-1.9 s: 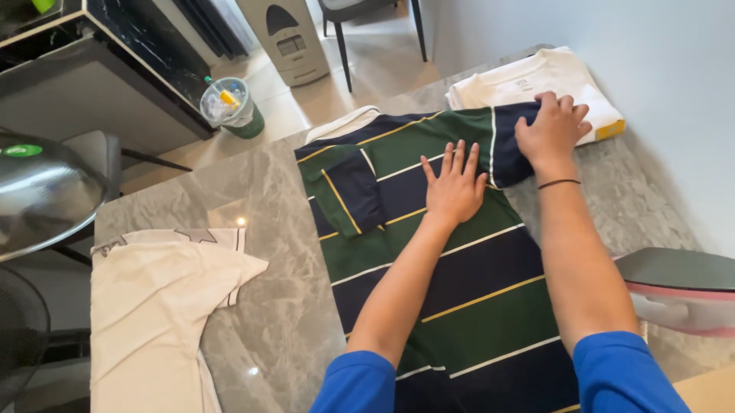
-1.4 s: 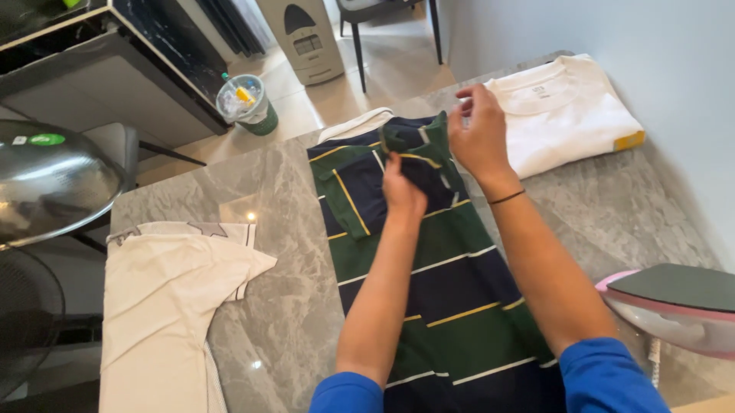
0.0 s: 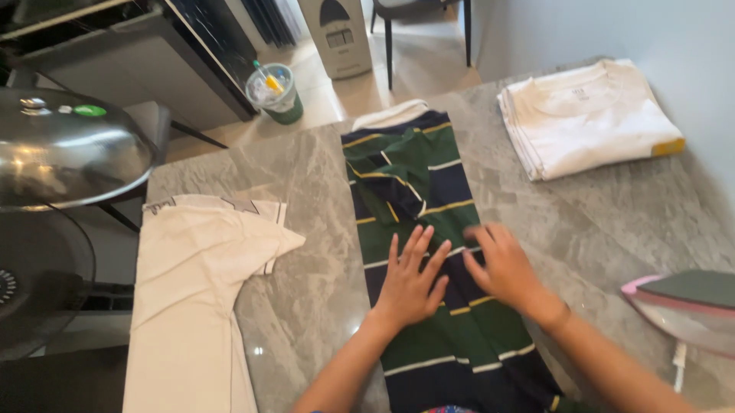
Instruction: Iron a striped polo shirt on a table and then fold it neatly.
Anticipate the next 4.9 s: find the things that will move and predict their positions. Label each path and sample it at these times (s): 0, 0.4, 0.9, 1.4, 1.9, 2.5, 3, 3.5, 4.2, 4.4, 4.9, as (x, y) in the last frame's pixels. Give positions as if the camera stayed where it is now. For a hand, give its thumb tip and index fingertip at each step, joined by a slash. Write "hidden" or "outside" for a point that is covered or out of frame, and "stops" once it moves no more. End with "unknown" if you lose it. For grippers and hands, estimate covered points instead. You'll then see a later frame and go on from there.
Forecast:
green and navy striped polo shirt: (434, 258) (432, 264) (434, 282) (435, 291) (435, 300) (429, 297) (433, 275) (431, 252) (429, 245) (429, 250) (430, 256)
left hand: (447, 277)/(451, 242) (466, 354)/(452, 302) (482, 360)/(484, 341) (470, 391)/(459, 355) (480, 404)/(454, 396) (459, 353)/(455, 350) (455, 321)/(437, 303) (425, 278)/(418, 274) (422, 280)/(420, 252) (425, 284)/(420, 254) (437, 382)/(437, 333)
right hand: (465, 254)/(465, 235) (508, 395)/(515, 354) (525, 403)/(534, 396) outside/(518, 399) outside outside/(511, 404) (456, 347)/(469, 325) (458, 340)/(458, 316) (429, 268)/(422, 237) (424, 262)/(422, 230) (451, 377)/(440, 330)

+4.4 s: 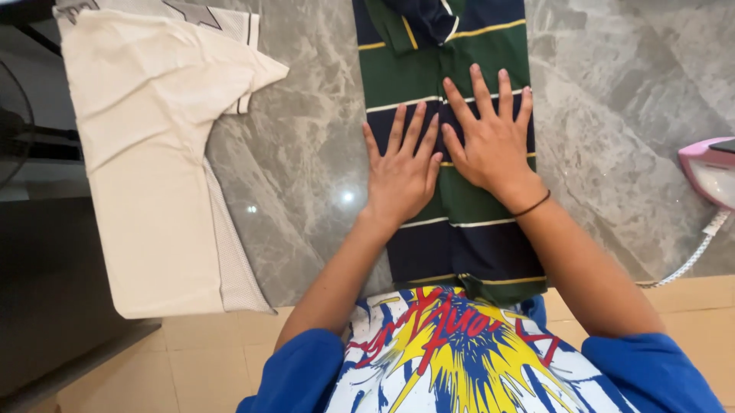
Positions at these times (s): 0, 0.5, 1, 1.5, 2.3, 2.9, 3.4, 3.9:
left hand: (441, 156)/(438, 116) (445, 265)/(451, 215) (451, 214)/(451, 184) outside outside outside (453, 42)/outside (448, 44)/outside
right hand: (443, 127)/(445, 81) (460, 260)/(455, 212) (465, 214)/(465, 170) (446, 74)/(458, 54) (416, 5)/outside (482, 14)/outside outside outside

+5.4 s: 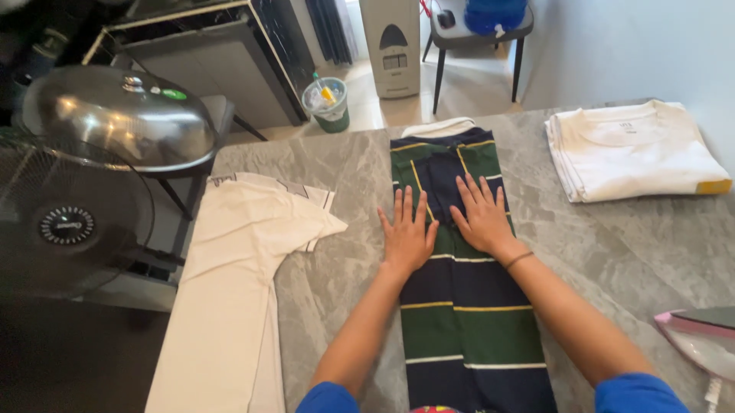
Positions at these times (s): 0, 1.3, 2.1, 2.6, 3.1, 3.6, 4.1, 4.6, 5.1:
green and navy striped polo shirt: (457, 258) (451, 276) (440, 252) (440, 257) (440, 281) (440, 271) (441, 268) stops
left hand: (438, 224)/(424, 192) (405, 403)/(413, 392) (379, 311)/(386, 297) (371, 309)/(361, 290) (377, 370)/(379, 338) (398, 283)/(397, 272) (394, 272)/(397, 256) (412, 313)/(399, 277) (411, 323)/(397, 287)
right hand: (451, 209)/(455, 177) outside/(498, 394) (510, 315)/(498, 304) (508, 315)/(510, 318) (508, 394)/(521, 399) (486, 284)/(489, 278) (494, 273)/(499, 265) (464, 312)/(472, 274) (471, 318)/(482, 277)

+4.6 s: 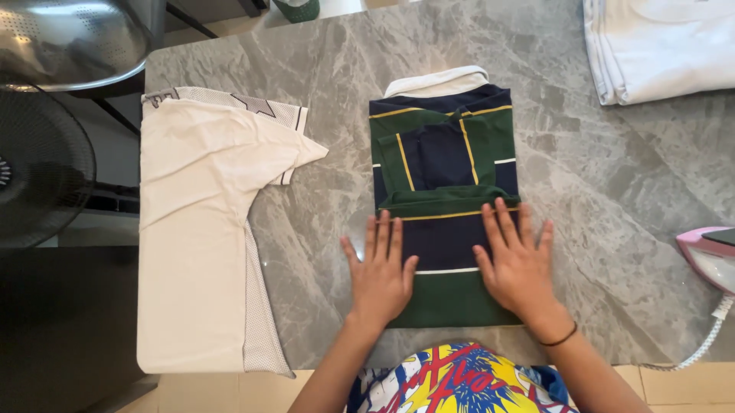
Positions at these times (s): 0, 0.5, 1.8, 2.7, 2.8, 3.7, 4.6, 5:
green and navy striped polo shirt: (446, 201) (444, 200) (448, 208) (447, 202) (446, 201) (446, 202) (446, 203) (443, 268)
left hand: (417, 258)/(399, 219) (416, 268)/(398, 231) (449, 273)/(448, 235) (437, 287)/(429, 248) (445, 291)/(437, 251) (413, 332)/(397, 280) (374, 321)/(385, 311) (351, 350)/(366, 339)
right hand: (475, 250)/(484, 207) (483, 256)/(496, 211) (453, 265)/(455, 222) (454, 283)/(462, 238) (451, 286)/(454, 243) (506, 312)/(518, 266) (540, 310)/(523, 303) (567, 328)/(550, 318)

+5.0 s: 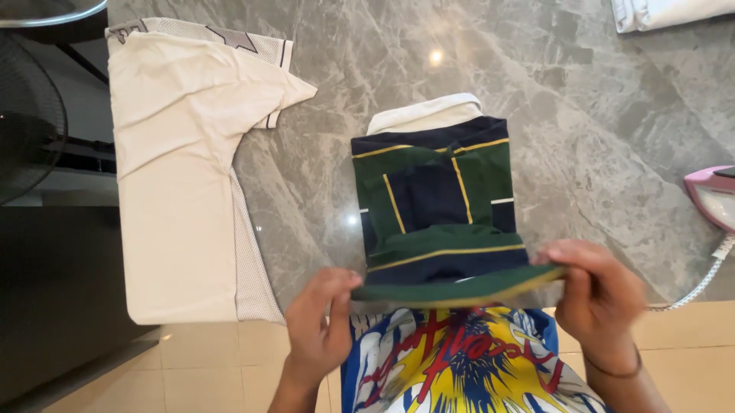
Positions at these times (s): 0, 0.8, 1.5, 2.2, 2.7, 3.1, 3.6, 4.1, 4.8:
green and navy striped polo shirt: (442, 206) (433, 172) (434, 173) (438, 177) (438, 181) (436, 183) stops
left hand: (344, 294)/(360, 283) (348, 138)/(342, 119) (380, 226)/(369, 200) (427, 242)/(399, 190) (442, 218)/(436, 174) (415, 227)/(400, 189) (410, 182)/(388, 141) (429, 223)/(421, 182) (412, 225)/(404, 185)
right hand: (573, 264)/(555, 255) (496, 103)/(491, 103) (504, 218)/(518, 192) (449, 223)/(453, 172) (443, 212)/(440, 169) (474, 210)/(484, 166) (452, 169)/(459, 122) (442, 214)/(439, 171) (456, 210)/(457, 164)

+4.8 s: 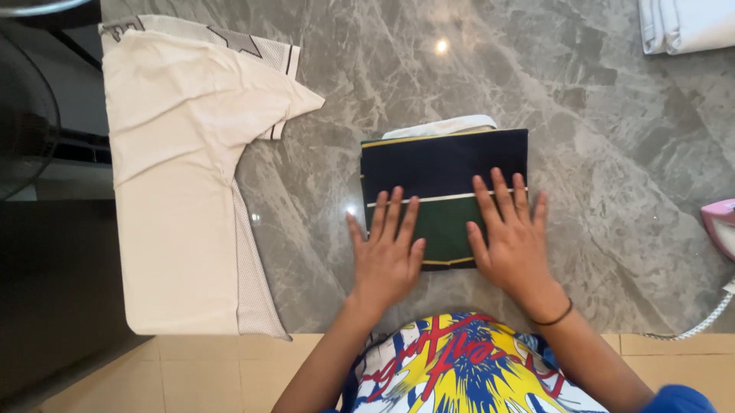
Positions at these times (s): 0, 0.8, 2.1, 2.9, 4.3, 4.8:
green and navy striped polo shirt: (446, 196) (446, 194) (478, 230) (456, 201) (459, 193) (455, 199)
left hand: (423, 240)/(417, 198) (390, 208)/(354, 179) (391, 234)/(370, 201) (374, 179)/(377, 164) (379, 160)/(373, 151) (380, 163)/(381, 140)
right hand: (469, 227)/(473, 179) (484, 198)/(505, 152) (461, 243)/(462, 248) (538, 185)/(530, 179) (529, 155)/(529, 142) (538, 153)/(537, 146)

